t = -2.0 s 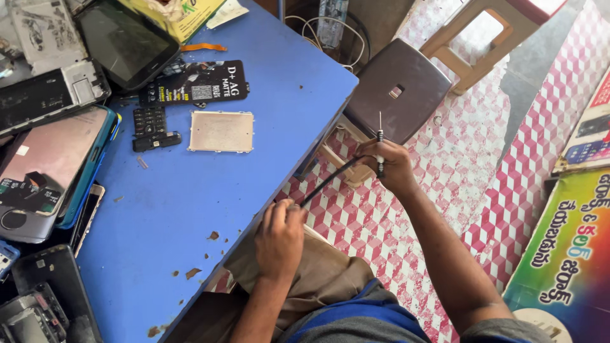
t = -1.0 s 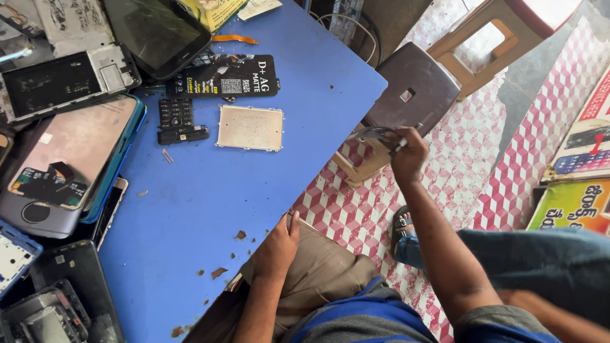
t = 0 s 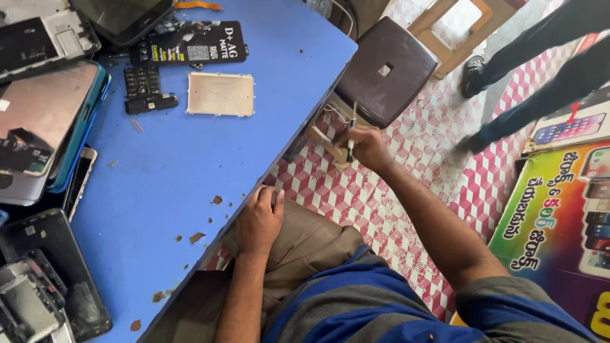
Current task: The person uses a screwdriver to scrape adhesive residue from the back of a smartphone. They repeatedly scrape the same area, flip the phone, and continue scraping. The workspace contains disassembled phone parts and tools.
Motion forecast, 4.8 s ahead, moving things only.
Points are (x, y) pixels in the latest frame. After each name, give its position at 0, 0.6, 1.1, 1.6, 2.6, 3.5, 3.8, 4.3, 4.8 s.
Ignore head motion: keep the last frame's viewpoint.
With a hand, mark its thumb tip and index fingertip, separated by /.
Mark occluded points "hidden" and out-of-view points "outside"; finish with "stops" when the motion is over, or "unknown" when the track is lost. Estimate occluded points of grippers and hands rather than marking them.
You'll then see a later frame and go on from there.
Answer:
phone back cover, black inside and blue outside: (319, 136) (337, 125) (330, 191) (253, 160) (236, 171) (251, 158) (252, 159) (261, 163) (265, 166)
small black and silver screwdriver: (352, 135) (370, 128) (404, 172) (339, 113) (255, 179) (243, 200) (248, 197) (341, 156) (327, 162)
left hand: (283, 187)/(273, 185) (283, 186)/(274, 183) (312, 186)/(298, 168) (234, 209)/(192, 178) (232, 204)/(202, 183) (237, 178)/(219, 160) (236, 182)/(221, 164) (251, 235)/(233, 203) (244, 230)/(240, 207)
right hand: (341, 125)/(334, 132) (359, 123)/(352, 121) (380, 175)/(382, 175) (318, 135)/(313, 129) (257, 208)/(235, 187) (252, 219)/(227, 203) (251, 218)/(224, 203) (317, 172)/(310, 153) (305, 194)/(301, 161)

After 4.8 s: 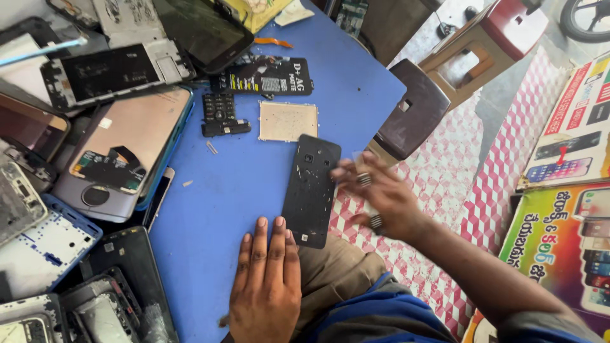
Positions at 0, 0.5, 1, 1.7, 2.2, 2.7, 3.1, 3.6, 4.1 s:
phone back cover, black inside and blue outside: (311, 191) (310, 196) (309, 196) (284, 211) (253, 213) (218, 223) (223, 216) (235, 209) (233, 210)
small black and silver screwdriver: (367, 191) (330, 202) (363, 173) (394, 191) (444, 138) (346, 160) (338, 166) (399, 127) (369, 155)
left hand: (288, 254)/(284, 231) (289, 252)/(285, 239) (289, 251)/(285, 238) (269, 271)/(265, 269) (243, 273)/(237, 274) (228, 261)/(220, 245) (234, 261)/(224, 255) (245, 259)/(232, 245) (240, 260)/(228, 243)
right hand: (343, 220)/(340, 188) (320, 223)/(312, 204) (339, 184)/(332, 168) (375, 180)/(373, 156) (425, 130)/(427, 111) (336, 173)/(330, 168) (350, 167)/(339, 154) (389, 115)/(389, 94) (332, 155)/(365, 126)

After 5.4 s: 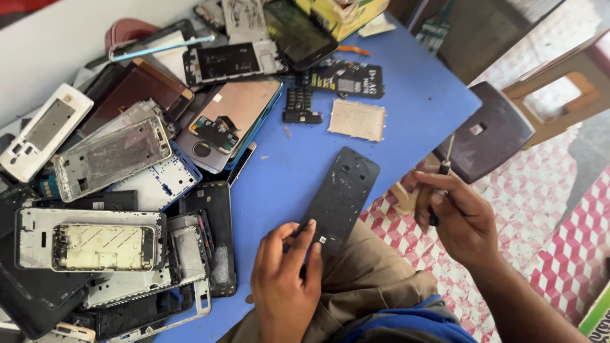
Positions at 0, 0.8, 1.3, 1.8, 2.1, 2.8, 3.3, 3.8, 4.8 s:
phone back cover, black inside and blue outside: (339, 201) (349, 198) stops
small black and silver screwdriver: (442, 178) (379, 223) (376, 226) (378, 222) (381, 206) (376, 187) (383, 175) (389, 193) (391, 210)
left hand: (316, 246)/(311, 223) (350, 247)/(316, 230) (349, 248)/(318, 233) (350, 250)/(318, 231) (351, 245)/(319, 228) (347, 246)/(316, 227) (346, 244)/(315, 225) (348, 241)/(315, 226) (348, 246)/(316, 230)
right hand: (433, 198)/(420, 168) (384, 223)/(367, 206) (381, 223)/(363, 208) (376, 222)/(360, 206) (377, 223)/(357, 201) (371, 195)/(355, 182) (373, 189)/(359, 177) (378, 209)/(366, 196) (380, 227)/(367, 211)

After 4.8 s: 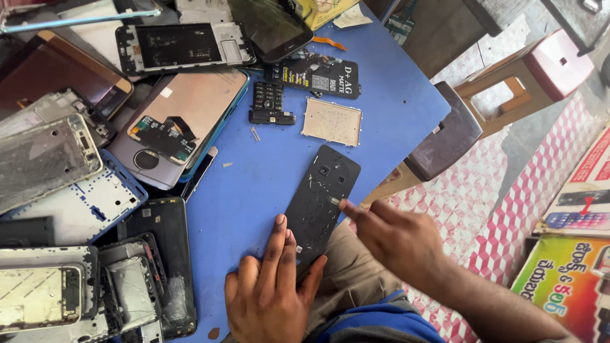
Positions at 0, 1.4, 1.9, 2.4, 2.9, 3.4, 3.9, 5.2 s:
small black and silver screwdriver: (363, 215) (352, 208) (352, 199) (349, 184) (349, 188) (363, 195) (354, 224) (350, 201)
right hand: (352, 233)/(339, 216) (347, 234)/(327, 206) (349, 213)/(329, 191) (346, 200)/(327, 184) (339, 207)/(320, 195) (355, 206)/(339, 193) (350, 223)/(339, 213) (341, 208)/(329, 194)

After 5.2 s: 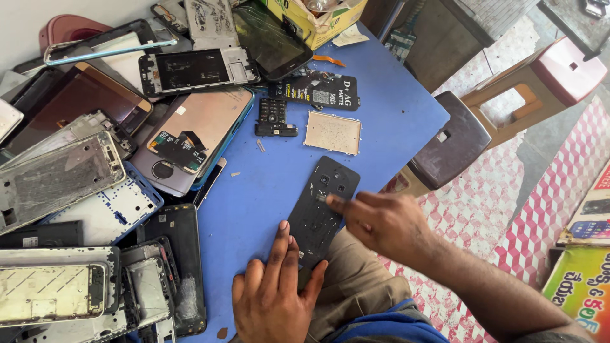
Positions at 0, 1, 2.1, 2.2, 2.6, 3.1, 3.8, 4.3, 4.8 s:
phone back cover, black inside and blue outside: (320, 213) (325, 210) (323, 210) (324, 211) (322, 212) (322, 211) (320, 211) (315, 210) (294, 202)
small black and silver screwdriver: (355, 209) (344, 236) (348, 226) (340, 244) (345, 228) (354, 237) (349, 239) (382, 183) (393, 204)
left hand: (323, 261)/(289, 245) (326, 257)/(294, 240) (324, 259)/(292, 244) (324, 260)/(293, 249) (324, 259)/(293, 255) (323, 259)/(293, 256) (321, 259)/(290, 252) (314, 253)/(285, 247) (284, 243)/(267, 231)
right hand: (346, 215)/(334, 202) (344, 236)/(323, 222) (340, 243)/(322, 230) (337, 245)/(323, 230) (339, 240)/(321, 223) (349, 243)/(332, 228) (339, 242)/(332, 229) (371, 193)/(360, 177) (381, 205)/(380, 194)

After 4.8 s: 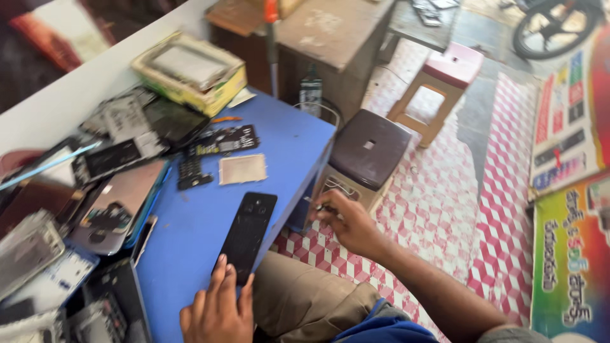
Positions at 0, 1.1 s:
left hand: (247, 278)/(229, 272) (280, 244)/(276, 235)

